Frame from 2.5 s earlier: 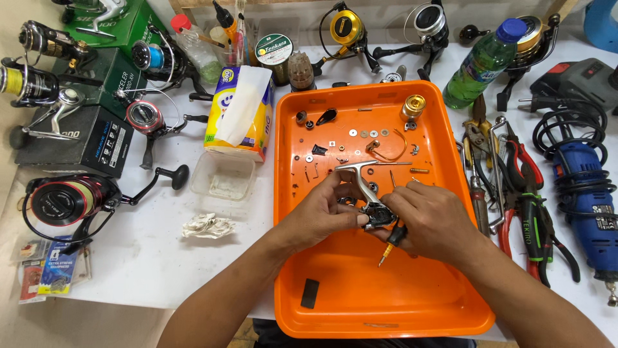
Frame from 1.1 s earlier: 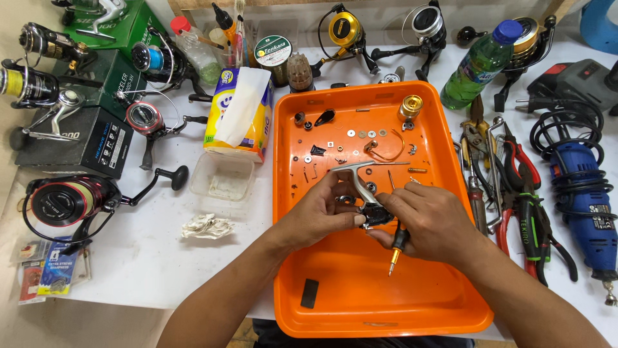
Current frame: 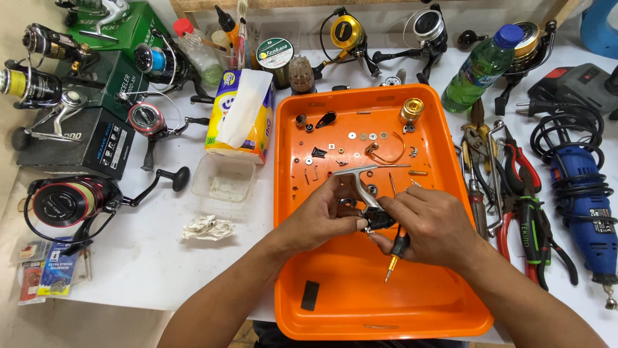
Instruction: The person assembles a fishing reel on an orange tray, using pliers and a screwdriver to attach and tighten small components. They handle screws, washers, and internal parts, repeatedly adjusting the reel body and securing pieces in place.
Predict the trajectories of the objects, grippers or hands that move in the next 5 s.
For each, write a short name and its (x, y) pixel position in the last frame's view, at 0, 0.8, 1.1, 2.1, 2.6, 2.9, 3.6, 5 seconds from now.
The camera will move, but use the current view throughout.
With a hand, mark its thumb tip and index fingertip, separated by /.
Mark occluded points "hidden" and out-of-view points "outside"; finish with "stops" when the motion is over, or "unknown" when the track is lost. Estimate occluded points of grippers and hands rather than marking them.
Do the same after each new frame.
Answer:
silver fishing reel body: (371, 205) (370, 205) (371, 206) (371, 207) (369, 204) (364, 198) (358, 198) (342, 183)
black screwdriver with gold tip: (399, 247) (396, 251) (401, 250) (396, 255) (393, 244) (401, 234) (422, 210) (407, 210)
left hand: (364, 225)/(365, 187) (365, 225)/(365, 190) (366, 225)/(365, 189) (366, 225)/(365, 193) (362, 220)/(363, 187) (358, 207)/(357, 177) (352, 192)/(352, 179) (342, 183)/(332, 172)
right hand: (372, 234)/(381, 204) (374, 235)/(383, 205) (371, 238)/(382, 203) (374, 238)/(386, 206) (372, 229)/(381, 201) (371, 232)/(377, 190) (397, 198)/(397, 175) (398, 216)/(397, 200)

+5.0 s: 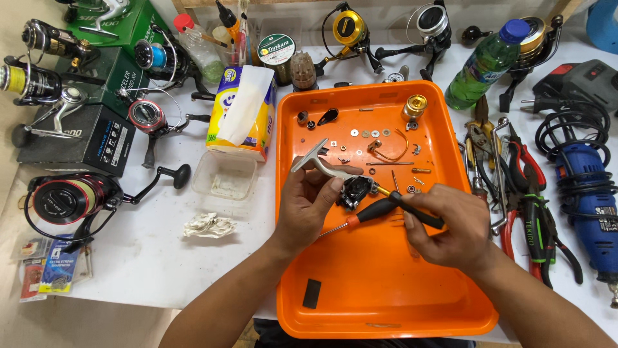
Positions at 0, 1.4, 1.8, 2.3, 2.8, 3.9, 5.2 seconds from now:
silver fishing reel body: (344, 181) (343, 178) (346, 180) (346, 181) (337, 189) (346, 202) (346, 184)
black screwdriver with gold tip: (410, 208) (397, 214) (397, 212) (390, 209) (412, 205) (404, 214) (402, 216)
left hand: (344, 181)/(334, 170) (335, 179)/(328, 166) (342, 182)/(334, 171) (345, 182)/(337, 172) (322, 179)/(324, 173) (329, 191)/(335, 192) (347, 174)/(341, 166)
right hand: (401, 214)/(400, 198) (393, 226)/(389, 211) (390, 220)/(386, 207) (389, 214)/(384, 211) (422, 207)/(417, 191) (414, 214)/(405, 205) (394, 221)/(391, 208)

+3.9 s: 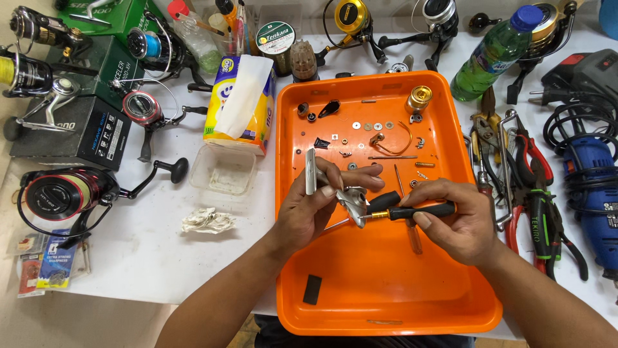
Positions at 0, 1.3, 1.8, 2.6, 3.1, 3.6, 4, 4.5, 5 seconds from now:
silver fishing reel body: (348, 199) (348, 180) (351, 184) (352, 185) (352, 189) (353, 191) (354, 194) (353, 200) (344, 197)
black screwdriver with gold tip: (408, 212) (407, 214) (405, 219) (433, 200) (408, 215) (406, 218) (417, 202) (433, 168) (381, 223)
left hand: (330, 188)/(336, 188) (348, 170)/(343, 162) (348, 175)/(344, 169) (340, 171)/(338, 168) (348, 178)/(349, 169) (349, 180)/(356, 162) (350, 181)/(362, 157) (357, 189)/(348, 183) (353, 180)/(346, 174)
right hand: (417, 211)/(408, 202) (397, 219)/(394, 206) (393, 223)/(398, 204) (440, 209)/(438, 188) (401, 220)/(406, 208) (402, 222)/(403, 210) (420, 215)/(426, 187) (424, 179)/(437, 159) (380, 231)/(380, 214)

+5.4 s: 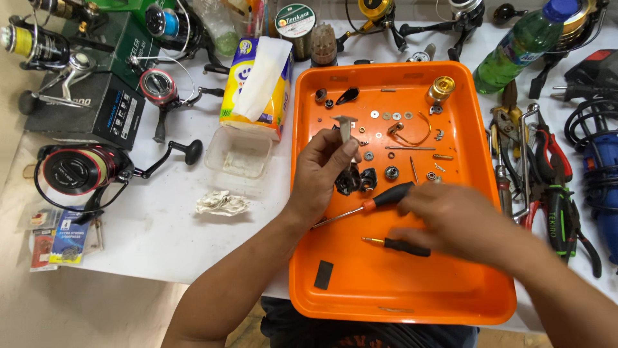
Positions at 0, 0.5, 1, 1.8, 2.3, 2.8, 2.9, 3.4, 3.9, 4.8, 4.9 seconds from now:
silver fishing reel body: (349, 164) (338, 165) (349, 177) (356, 190) (355, 189) (358, 189) (357, 188) (360, 178) (362, 177) (374, 183) (366, 173)
small silver reel part: (437, 181) (437, 181) (438, 182) (365, 200) (358, 198) (361, 198) (357, 200) (371, 188) (366, 190) (368, 195) (369, 196)
left hand: (353, 144)/(354, 147) (342, 140)/(343, 139) (359, 157)/(358, 154) (359, 164)/(361, 173) (355, 156)/(365, 173) (360, 159)/(366, 165) (358, 156)/(361, 165) (362, 157)/(357, 162) (364, 159)/(359, 160) (376, 185)/(371, 179) (367, 179)/(356, 174)
right hand: (392, 237)/(405, 215) (462, 181)/(459, 173) (439, 186)/(453, 185) (368, 206)/(369, 197) (366, 203)/(362, 199) (369, 205)/(367, 199) (362, 210)/(362, 202) (376, 190)/(378, 184) (372, 196)/(376, 193) (379, 205)/(374, 201) (378, 201)/(375, 193)

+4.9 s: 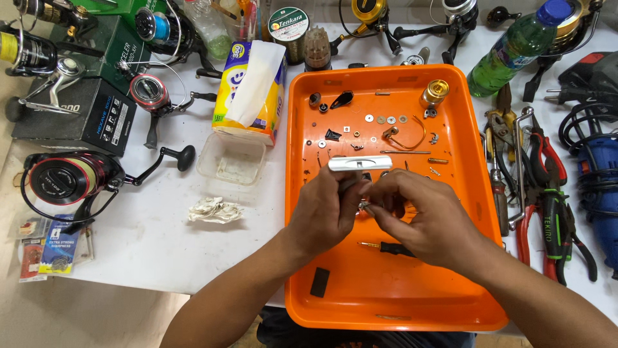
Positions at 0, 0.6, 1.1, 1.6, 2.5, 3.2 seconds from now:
silver fishing reel body: (361, 180) (356, 178) (357, 179) (360, 179) (377, 191) (364, 179)
left hand: (363, 186)/(351, 180) (356, 170)/(351, 166) (360, 174)/(354, 167) (362, 175)/(355, 169) (380, 198)/(370, 191) (368, 177)/(359, 173)
right hand: (373, 208)/(371, 200) (378, 202)/(368, 197) (377, 206)/(367, 207) (372, 200)/(366, 203) (383, 221)/(379, 219) (368, 208)/(369, 212)

